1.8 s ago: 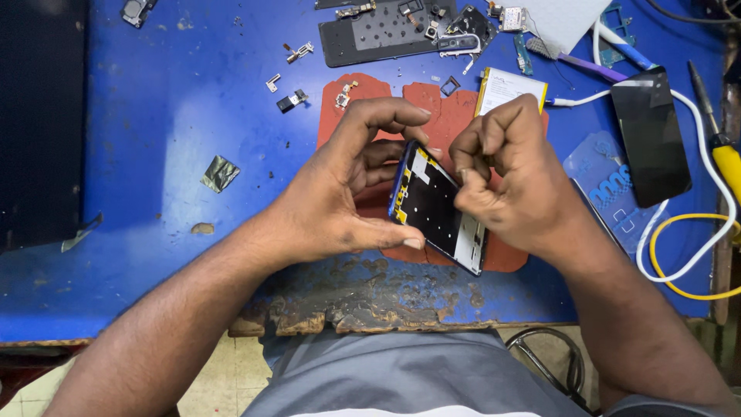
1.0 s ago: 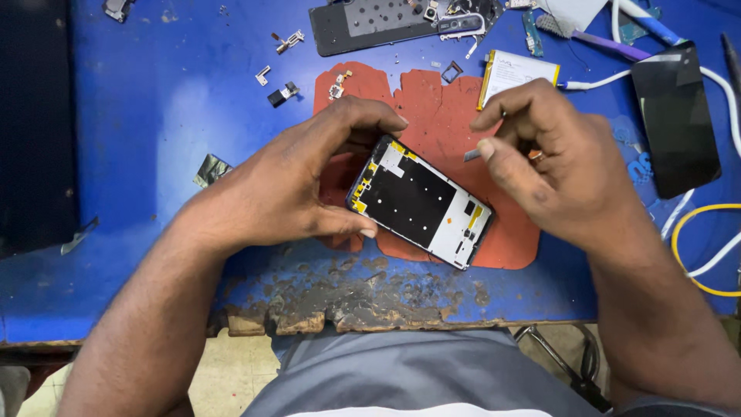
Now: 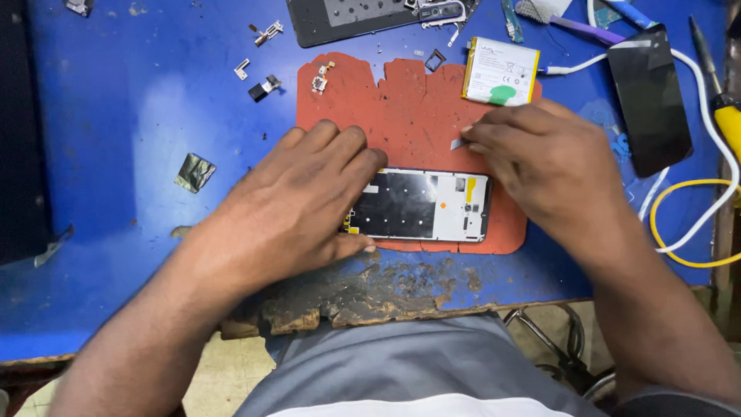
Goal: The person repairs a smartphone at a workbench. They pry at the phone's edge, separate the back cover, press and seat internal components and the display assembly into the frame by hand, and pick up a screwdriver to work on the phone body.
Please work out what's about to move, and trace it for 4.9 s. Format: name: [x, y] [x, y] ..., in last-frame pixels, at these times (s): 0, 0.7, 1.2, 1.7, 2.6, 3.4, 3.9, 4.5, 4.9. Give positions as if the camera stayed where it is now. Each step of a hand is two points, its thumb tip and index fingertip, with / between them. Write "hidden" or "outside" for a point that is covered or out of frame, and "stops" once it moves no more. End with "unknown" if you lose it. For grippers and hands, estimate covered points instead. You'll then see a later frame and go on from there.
smartphone frame with black and silver interior: [417, 205] [399, 183] [425, 164] [420, 155] stops
small thin metal blade: [460, 142] [433, 148] [415, 152] [384, 155] [384, 152] [381, 153] [389, 146] [383, 151] [383, 151]
left hand: [363, 254]/[376, 162] [368, 250]/[348, 177] [402, 234]/[370, 202] [355, 215]/[359, 202] stops
right hand: [483, 152]/[479, 136] [488, 126]/[489, 97] [443, 162]/[433, 143] [408, 173]/[406, 159] [404, 170]/[409, 162] stops

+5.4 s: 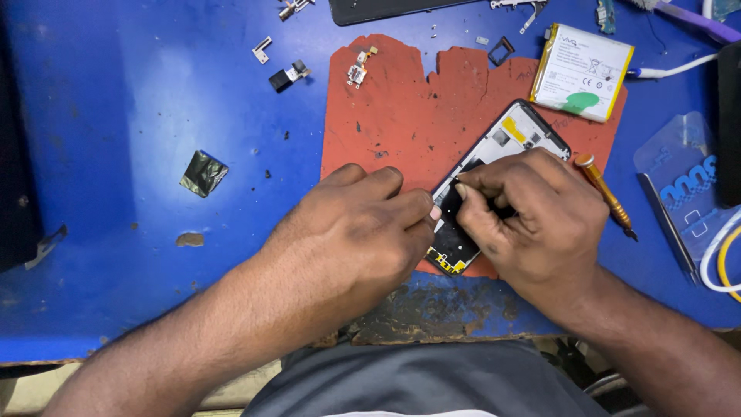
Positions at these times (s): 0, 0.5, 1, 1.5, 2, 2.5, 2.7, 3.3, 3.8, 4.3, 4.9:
small thin metal blade: [455, 182] [450, 190] [449, 186] [459, 176] [462, 171] [454, 184] [456, 183] [467, 167] [463, 170] [462, 176] [457, 176]
left hand: [398, 256]/[406, 243] [397, 256]/[411, 241] [399, 257]/[411, 242] [401, 256]/[409, 244] [401, 259]/[427, 228] [403, 247]/[442, 206] stops
right hand: [465, 194]/[474, 187] [463, 198]/[473, 191] [462, 194]/[475, 187] [469, 186]/[479, 177] [481, 180]/[485, 166] [465, 192]/[477, 185] [464, 192]/[479, 184] [471, 179]/[487, 175] [471, 178]/[485, 173] [470, 182]/[485, 176] [468, 184]/[484, 179]

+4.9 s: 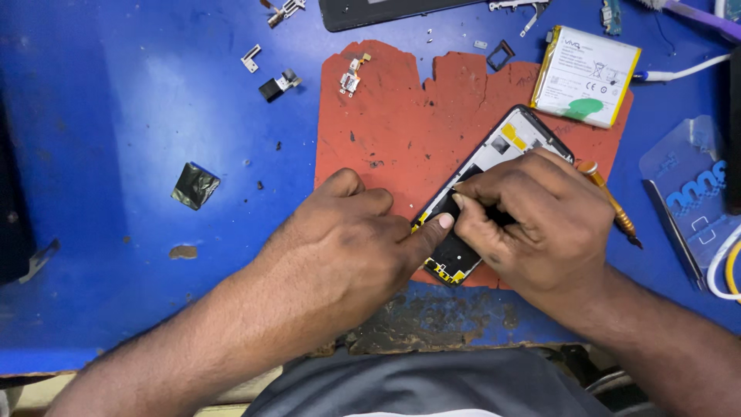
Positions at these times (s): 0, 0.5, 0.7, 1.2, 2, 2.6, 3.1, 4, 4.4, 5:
smartphone frame with black and silver interior: [484, 196] [485, 195] [485, 197] [486, 195] [485, 195] [485, 196] [486, 197] [495, 215] [495, 207] [488, 205]
small thin metal blade: [453, 191] [459, 185] [459, 191] [456, 190] [465, 177] [462, 187] [459, 188] [497, 166] [492, 179] [464, 191]
left hand: [402, 270]/[434, 220] [402, 274]/[437, 221] [400, 275]/[437, 221] [401, 273]/[437, 221] [405, 273]/[438, 222] [401, 274]/[437, 221] [399, 278]/[436, 223] [422, 286]/[434, 247] [443, 292]/[464, 221] [423, 284]/[450, 214]
right hand: [464, 199]/[480, 194] [466, 193]/[483, 188] [465, 196]/[481, 191] [464, 197]/[480, 192] [471, 186]/[484, 182] [469, 193]/[484, 188] [469, 194]/[484, 189] [511, 173]/[508, 146] [509, 194]/[512, 171] [474, 197]/[487, 188]

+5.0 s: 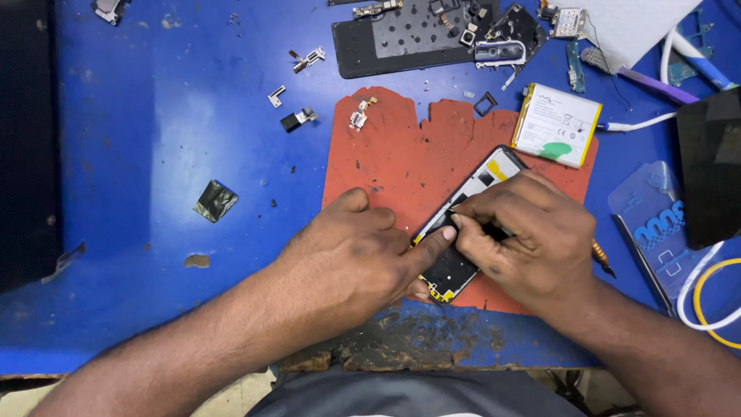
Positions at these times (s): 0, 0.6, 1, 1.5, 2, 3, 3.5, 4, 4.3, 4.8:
small thin metal blade: [452, 213] [457, 203] stops

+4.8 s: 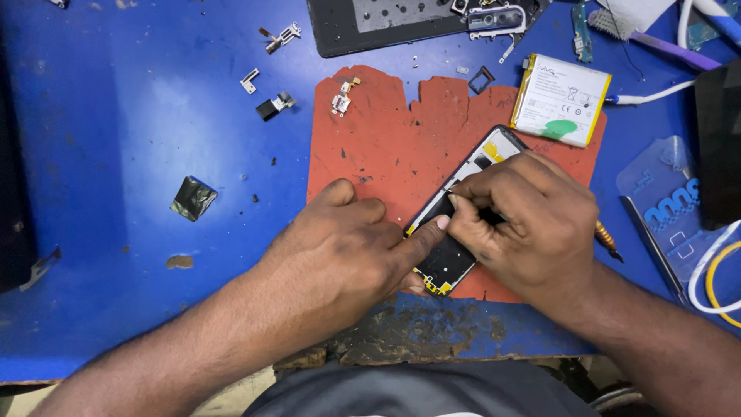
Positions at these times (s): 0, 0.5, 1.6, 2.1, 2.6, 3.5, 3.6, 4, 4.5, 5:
smartphone frame with black and silver interior: [469, 211] [469, 210] [468, 210] [469, 210] [476, 215] [474, 218] [459, 225] [449, 237] [431, 256] [430, 237]
small thin metal blade: [448, 192] [451, 189] [450, 190] [452, 188] [503, 159] [518, 135] [509, 140] [482, 161] [447, 189] [416, 167]
left hand: [412, 292]/[435, 224] [414, 292]/[437, 223] [413, 289]/[437, 223] [414, 289]/[437, 223] [416, 303]/[442, 226] [398, 301]/[422, 251] [396, 294]/[385, 224] [392, 329]/[395, 253] [382, 322]/[433, 238] [394, 328]/[427, 226]
right hand: [458, 196]/[475, 194] [462, 192]/[477, 188] [458, 195]/[477, 193] [463, 192]/[479, 189] [512, 160]/[525, 154] [533, 132]/[548, 130] [518, 141]/[535, 138] [517, 148]/[525, 139] [464, 185]/[466, 175] [432, 174]/[431, 160]

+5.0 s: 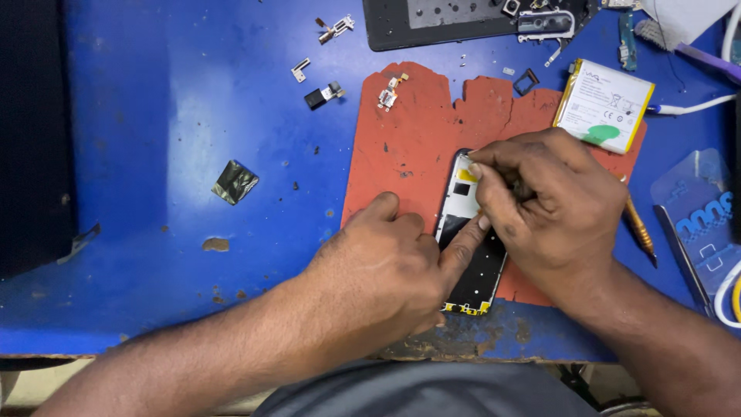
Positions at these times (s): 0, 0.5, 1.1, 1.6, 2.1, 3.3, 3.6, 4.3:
left hand: [434, 320]/[476, 220] [437, 315]/[476, 223] [438, 307]/[477, 224] [433, 290]/[477, 220] stops

